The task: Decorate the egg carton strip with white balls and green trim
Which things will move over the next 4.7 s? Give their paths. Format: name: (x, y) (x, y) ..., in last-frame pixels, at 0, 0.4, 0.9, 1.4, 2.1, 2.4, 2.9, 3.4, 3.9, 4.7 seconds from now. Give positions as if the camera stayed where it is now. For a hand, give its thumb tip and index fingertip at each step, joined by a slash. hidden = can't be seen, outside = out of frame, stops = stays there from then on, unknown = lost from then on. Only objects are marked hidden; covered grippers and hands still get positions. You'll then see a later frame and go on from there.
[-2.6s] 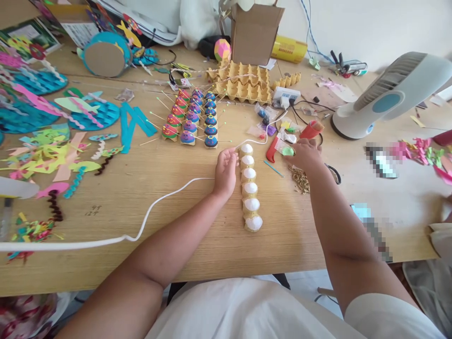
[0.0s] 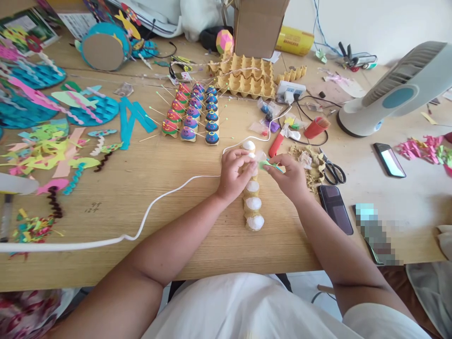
small plastic bag of green clay: (264, 162) (260, 166) (262, 165) (268, 164) (266, 167) (270, 165) (272, 166) (275, 171) (271, 168) (270, 171)
left hand: (258, 164)/(254, 163) (253, 160)/(248, 167) (255, 162)/(246, 172) (259, 168)/(256, 161) (258, 167)/(252, 166) (257, 166)/(251, 167) (252, 167)/(263, 168) (265, 176)/(267, 176) (264, 172)/(262, 170) (264, 173)/(263, 170)
right hand: (263, 163)/(268, 166) (268, 162)/(265, 170) (264, 168)/(266, 168) (271, 171)/(274, 166) (266, 174)/(268, 165) (274, 169)/(274, 165) (278, 170)/(274, 164) (284, 170)/(277, 160) (280, 170)/(277, 163) (276, 172)/(274, 169)

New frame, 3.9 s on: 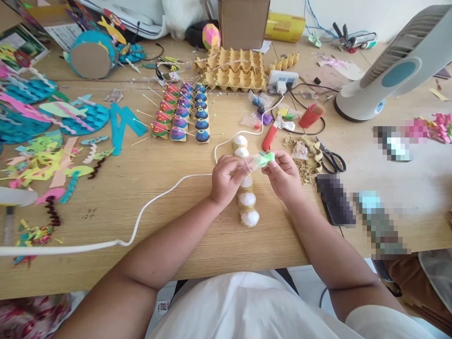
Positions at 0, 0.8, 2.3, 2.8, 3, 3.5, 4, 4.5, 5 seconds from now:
left hand: (253, 166)/(253, 163) (254, 166)/(254, 164) (258, 172)/(258, 165) (257, 173)/(259, 163) (256, 171)/(259, 162) (259, 173)/(259, 165) (259, 171)/(262, 166) (255, 171)/(260, 161) (255, 170)/(259, 167)
right hand: (269, 161)/(267, 155) (266, 165)/(265, 162) (264, 162)/(264, 166) (266, 164)/(266, 163) (265, 167)/(265, 160) (267, 162)/(268, 172) (276, 154)/(276, 163) (268, 160)/(269, 161) (269, 160)/(269, 170)

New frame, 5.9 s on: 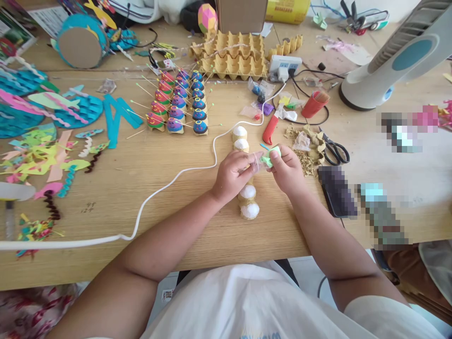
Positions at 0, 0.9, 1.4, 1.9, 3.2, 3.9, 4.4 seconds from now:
left hand: (259, 165)/(265, 156) (265, 171)/(267, 161) (263, 167)/(259, 162) (257, 163)/(258, 158) (263, 166)/(264, 156) (264, 166)/(261, 158) (259, 165)/(260, 156)
right hand: (271, 150)/(270, 162) (268, 156)/(270, 172) (270, 152)/(268, 171) (267, 154)/(259, 167) (274, 150)/(270, 165) (275, 150)/(271, 165) (266, 154)/(266, 171)

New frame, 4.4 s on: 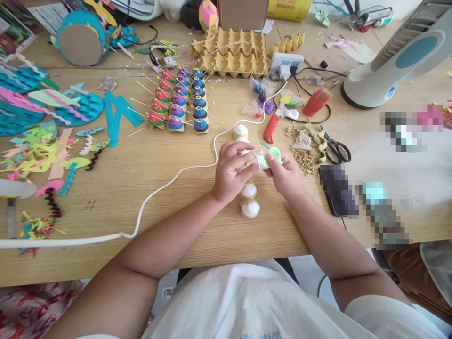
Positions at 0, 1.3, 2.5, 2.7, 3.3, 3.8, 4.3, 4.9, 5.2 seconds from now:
small plastic bag of green clay: (268, 158) (269, 157) (266, 152) (267, 149) (277, 147) (274, 153) (275, 153) (276, 156) (277, 157)
small piece of green clay: hidden hidden (252, 155) (250, 153) (246, 144) hidden hidden (253, 160) (265, 149)
left hand: (260, 163)/(261, 154) (257, 160)/(255, 157) (255, 159)/(259, 152) (253, 157)/(257, 150) (246, 148)/(247, 143) (242, 144)/(245, 144) (244, 144)/(246, 144) (251, 150)/(251, 159) (231, 142)/(234, 135)
right hand: (267, 152)/(267, 169) (261, 155)/(263, 165) (265, 153)/(256, 161) (267, 149)/(261, 157) (276, 146)/(277, 141) (271, 151)/(273, 143) (271, 147)/(270, 145) (252, 161)/(252, 157) (263, 149)/(263, 156)

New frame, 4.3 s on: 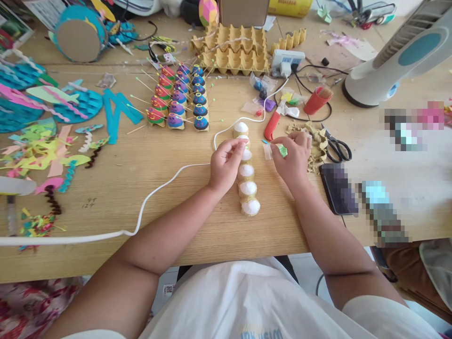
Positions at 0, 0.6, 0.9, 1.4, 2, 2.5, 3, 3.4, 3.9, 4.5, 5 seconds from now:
egg carton strip with white balls: (246, 168) (246, 168) (246, 168) (244, 167) (252, 161) (246, 152) (248, 154) (250, 155) (250, 155) (250, 155) (246, 149)
small piece of green clay: hidden (254, 158) (266, 147) hidden hidden hidden hidden (265, 142) (264, 153) (270, 156) (266, 146)
left hand: (245, 142)/(247, 142) (252, 148)/(252, 157) (232, 140)/(235, 133) (232, 143)/(234, 135) (232, 145)/(238, 133) (222, 138)/(228, 130) (223, 138)/(229, 131) (239, 142)/(239, 133) (262, 155)/(263, 151) (244, 160)/(242, 156) (236, 145)/(236, 149)
right hand: (272, 145)/(271, 143) (252, 159)/(253, 155) (264, 147)/(264, 154) (255, 146)/(256, 154) (268, 135)/(265, 146) (253, 123)/(257, 133) (252, 131)/(259, 139) (262, 141)/(268, 146) (268, 152)/(264, 158) (265, 157)/(271, 163) (265, 139)/(269, 146)

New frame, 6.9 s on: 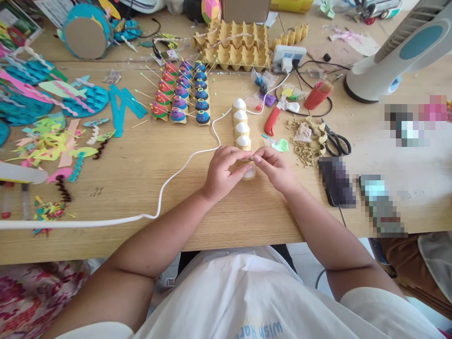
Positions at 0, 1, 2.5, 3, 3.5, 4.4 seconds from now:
left hand: (252, 165)/(254, 154) (249, 161)/(248, 151) (253, 163)/(250, 159) (253, 165)/(253, 157) (250, 161)/(249, 160) (246, 158)/(239, 167)
right hand: (253, 156)/(253, 162) (259, 152)/(259, 172) (251, 159)/(250, 168) (250, 160)/(250, 162) (250, 163)/(249, 165) (253, 157)/(252, 174)

